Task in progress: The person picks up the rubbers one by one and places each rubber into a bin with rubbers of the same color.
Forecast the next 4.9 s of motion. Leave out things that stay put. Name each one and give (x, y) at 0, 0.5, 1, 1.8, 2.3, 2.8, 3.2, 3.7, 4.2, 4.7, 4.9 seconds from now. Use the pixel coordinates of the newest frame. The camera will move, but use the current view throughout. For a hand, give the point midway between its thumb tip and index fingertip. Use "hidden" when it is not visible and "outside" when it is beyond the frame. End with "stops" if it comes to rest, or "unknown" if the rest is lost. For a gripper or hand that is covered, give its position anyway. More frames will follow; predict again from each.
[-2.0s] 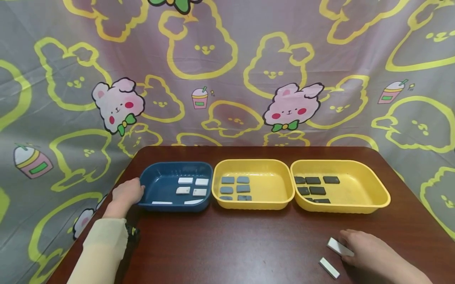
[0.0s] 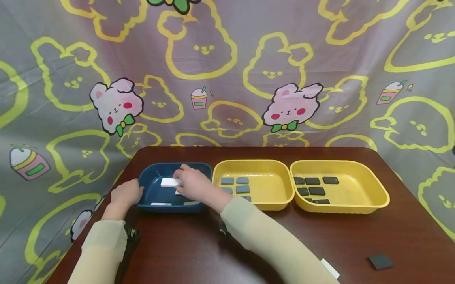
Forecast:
white rectangular rubber: (171, 182) (162, 189) (164, 191) stops
right hand: (174, 185) (166, 191) (170, 192) (174, 191) (174, 189) (168, 189) (174, 179) (240, 171) (315, 190) (329, 257) (324, 267)

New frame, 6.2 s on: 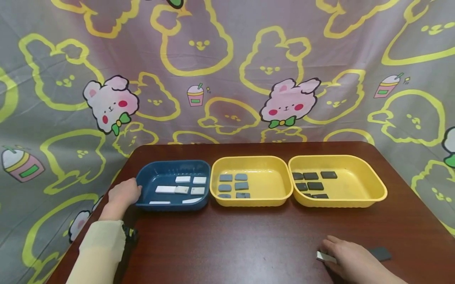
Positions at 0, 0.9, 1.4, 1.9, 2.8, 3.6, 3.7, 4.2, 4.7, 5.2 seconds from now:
white rectangular rubber: (326, 257) (257, 208) (217, 183) (177, 183) (167, 193) (173, 180) (172, 181) (171, 180) stops
right hand: (321, 262) (256, 211) (217, 187) (178, 183) (170, 193) (176, 180) (176, 180) (175, 181) (172, 177) (170, 176)

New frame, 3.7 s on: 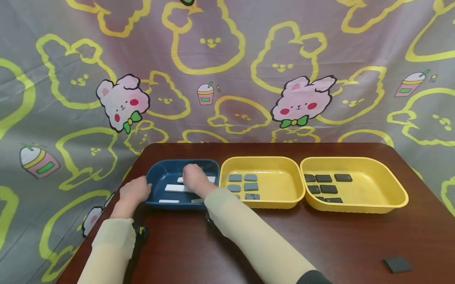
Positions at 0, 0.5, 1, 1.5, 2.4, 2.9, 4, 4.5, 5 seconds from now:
right hand: (185, 179) (184, 179) (181, 176) (179, 175) (181, 178) (166, 177) (238, 177) (337, 184) (393, 242)

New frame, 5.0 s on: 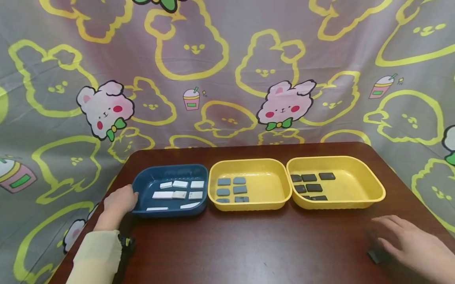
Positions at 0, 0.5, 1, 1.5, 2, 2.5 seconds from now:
black flat rubber: (376, 256) (379, 255) (376, 252) (378, 230) (363, 182) (339, 169)
left hand: (131, 195) (131, 195) (132, 196) (146, 173) (219, 155) (282, 177)
right hand: (374, 234) (375, 258) (373, 258) (376, 234) (362, 188) (338, 175)

